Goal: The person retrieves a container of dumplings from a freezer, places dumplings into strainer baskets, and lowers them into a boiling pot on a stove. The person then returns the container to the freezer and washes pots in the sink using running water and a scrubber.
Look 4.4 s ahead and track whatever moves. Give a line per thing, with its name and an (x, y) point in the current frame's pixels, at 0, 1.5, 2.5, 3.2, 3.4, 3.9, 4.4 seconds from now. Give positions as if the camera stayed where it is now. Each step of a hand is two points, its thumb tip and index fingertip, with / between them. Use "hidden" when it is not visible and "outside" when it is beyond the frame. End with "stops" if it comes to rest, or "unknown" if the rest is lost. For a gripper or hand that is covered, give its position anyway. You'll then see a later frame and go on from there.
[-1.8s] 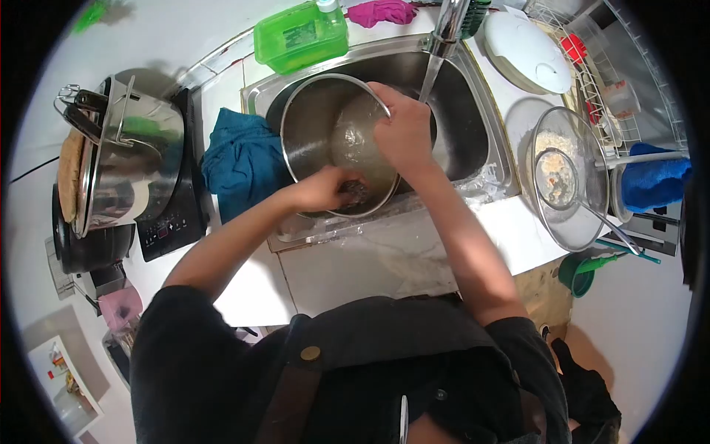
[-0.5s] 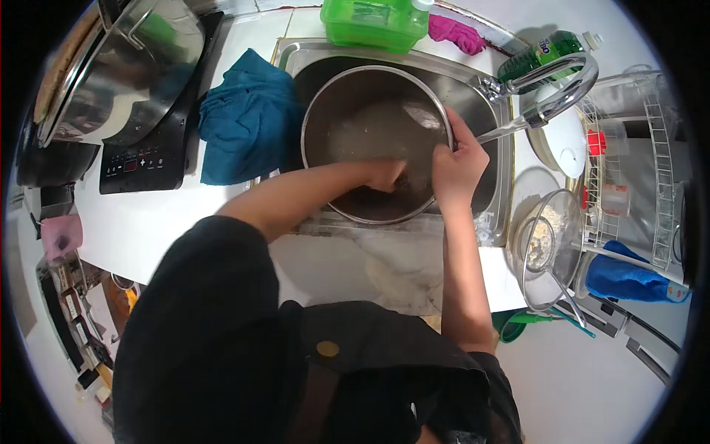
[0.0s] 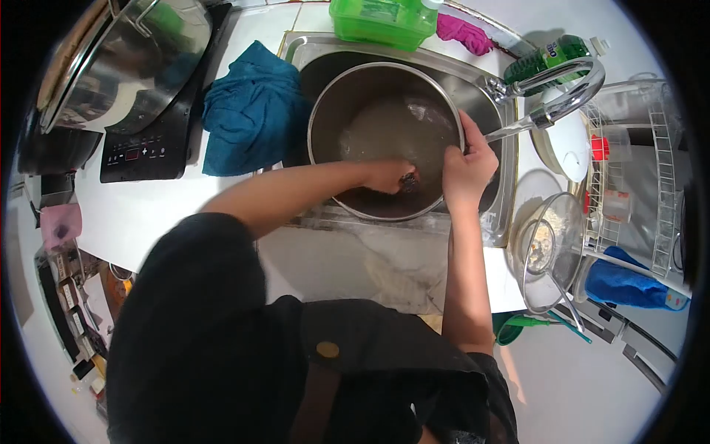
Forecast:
stainless steel pot: (386, 141) (397, 144) (404, 131) stops
steel wool scrubber: (408, 180) (446, 174) hidden (441, 134) (441, 135) (437, 132) hidden
left hand: (401, 189)/(412, 185) (449, 175)/(454, 161) (389, 177)/(390, 170) (448, 130)/(443, 125) (443, 127)/(442, 122) (439, 119)/(434, 112) (393, 178)/(392, 169)
right hand: (458, 146)/(459, 110) (467, 148)/(471, 124) (462, 119)/(459, 110) (488, 124)/(468, 126) (488, 125)/(468, 121) (489, 145)/(477, 139) (481, 116)/(468, 117)

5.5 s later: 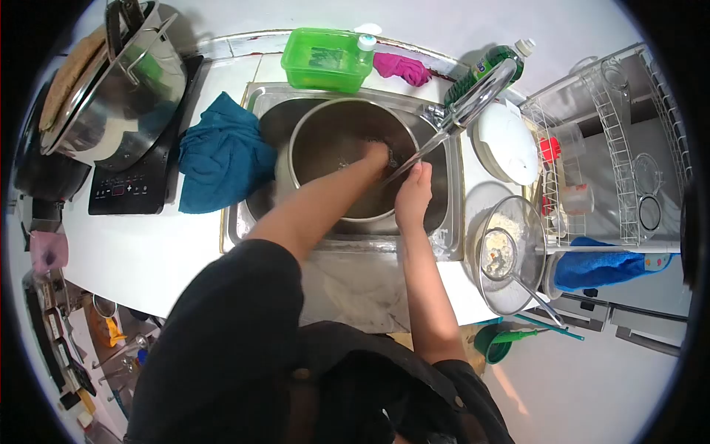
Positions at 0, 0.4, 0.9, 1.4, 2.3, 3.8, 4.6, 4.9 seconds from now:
steel wool scrubber: (388, 157) (384, 149) (365, 133) (393, 201) hidden (438, 182) (352, 238) (336, 169)
left hand: (388, 146)/(390, 147) (374, 139)/(361, 134) (372, 132)/(350, 134) (381, 208)/(380, 208) (390, 182)/(385, 164) (432, 196)/(435, 179) (341, 246)/(361, 245) (321, 186)/(341, 174)
right hand: (420, 164)/(414, 168) (417, 164)/(412, 169) (417, 170)/(416, 176) (412, 187)/(426, 188) (416, 148)/(412, 140) (463, 168)/(420, 168) (412, 138)/(409, 151) (401, 174)/(392, 187)

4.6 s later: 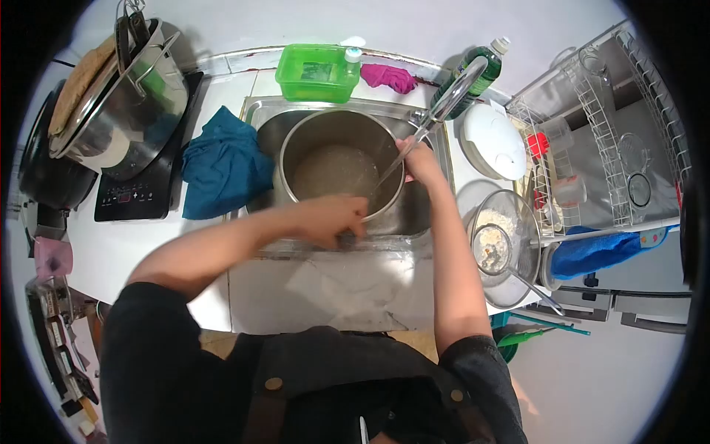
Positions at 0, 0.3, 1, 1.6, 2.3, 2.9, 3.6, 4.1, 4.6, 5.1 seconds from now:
stainless steel pot: (341, 169) (335, 168) (342, 166) (348, 167) (350, 166) (346, 170) (356, 166) stops
steel wool scrubber: (346, 236) (330, 174) (372, 157) (381, 190) (378, 146) (382, 172) (385, 196) (390, 171) (384, 160) (397, 140)
left hand: (336, 244)/(355, 242) (316, 189)/(334, 178) (372, 156)/(363, 150) (383, 190)/(383, 179) (376, 131)/(371, 133) (338, 205)/(336, 193) (385, 186)/(387, 179) (387, 167)/(385, 161) (386, 164)/(384, 156) (402, 151)/(396, 146)
right hand: (399, 142)/(398, 154) (390, 175)/(383, 188) (396, 181)/(401, 176) (392, 191)/(403, 183) (390, 196)/(402, 192) (399, 145)/(403, 149) (411, 174)/(416, 171) stops

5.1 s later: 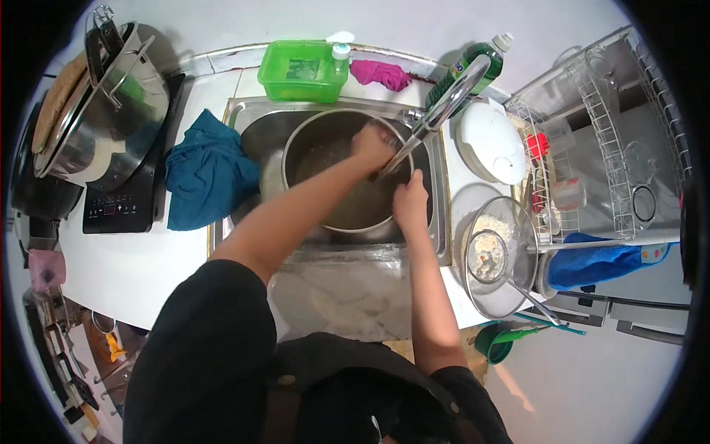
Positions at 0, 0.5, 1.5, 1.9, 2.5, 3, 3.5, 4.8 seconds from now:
stainless steel pot: (346, 172) (343, 173) (335, 175) (336, 174) (336, 172) (336, 173) (334, 173) (330, 171)
steel wool scrubber: (388, 142) (383, 188) (384, 185) (379, 185) (374, 185) (374, 183) hidden (347, 207)
left hand: (394, 154)/(388, 148) (380, 189)/(380, 178) (379, 192)/(384, 176) (327, 213)/(333, 206) (367, 190)/(368, 178) (365, 181)/(367, 174) (331, 217)/(338, 215) (343, 215)/(350, 208)
right hand: (403, 185)/(410, 179) (395, 190)/(396, 202) (409, 146)/(395, 168) (396, 162)/(395, 171) (397, 159)/(396, 170) (396, 158)/(395, 169) (387, 191)/(405, 185) (385, 166)/(384, 152)

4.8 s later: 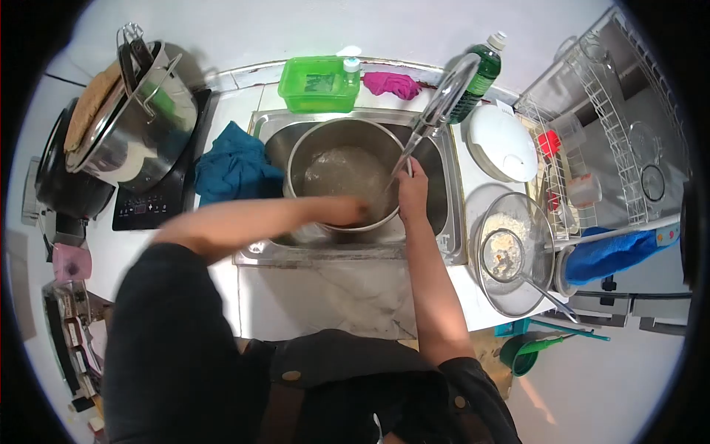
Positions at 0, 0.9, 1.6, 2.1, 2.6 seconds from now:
stainless steel pot: (347, 175) (346, 175) (344, 176) (352, 180) (336, 195)
steel wool scrubber: (365, 210) (370, 184) (326, 148) (303, 154) (390, 156)
left hand: (361, 217)/(368, 211) (375, 164)/(381, 168) (321, 155)/(332, 135) (307, 166)/(294, 153) (387, 168)/(378, 141)
right hand: (398, 169)/(398, 156) (400, 179)/(400, 155) (400, 177)/(407, 166) (408, 180)/(414, 168) (392, 195)/(395, 192)

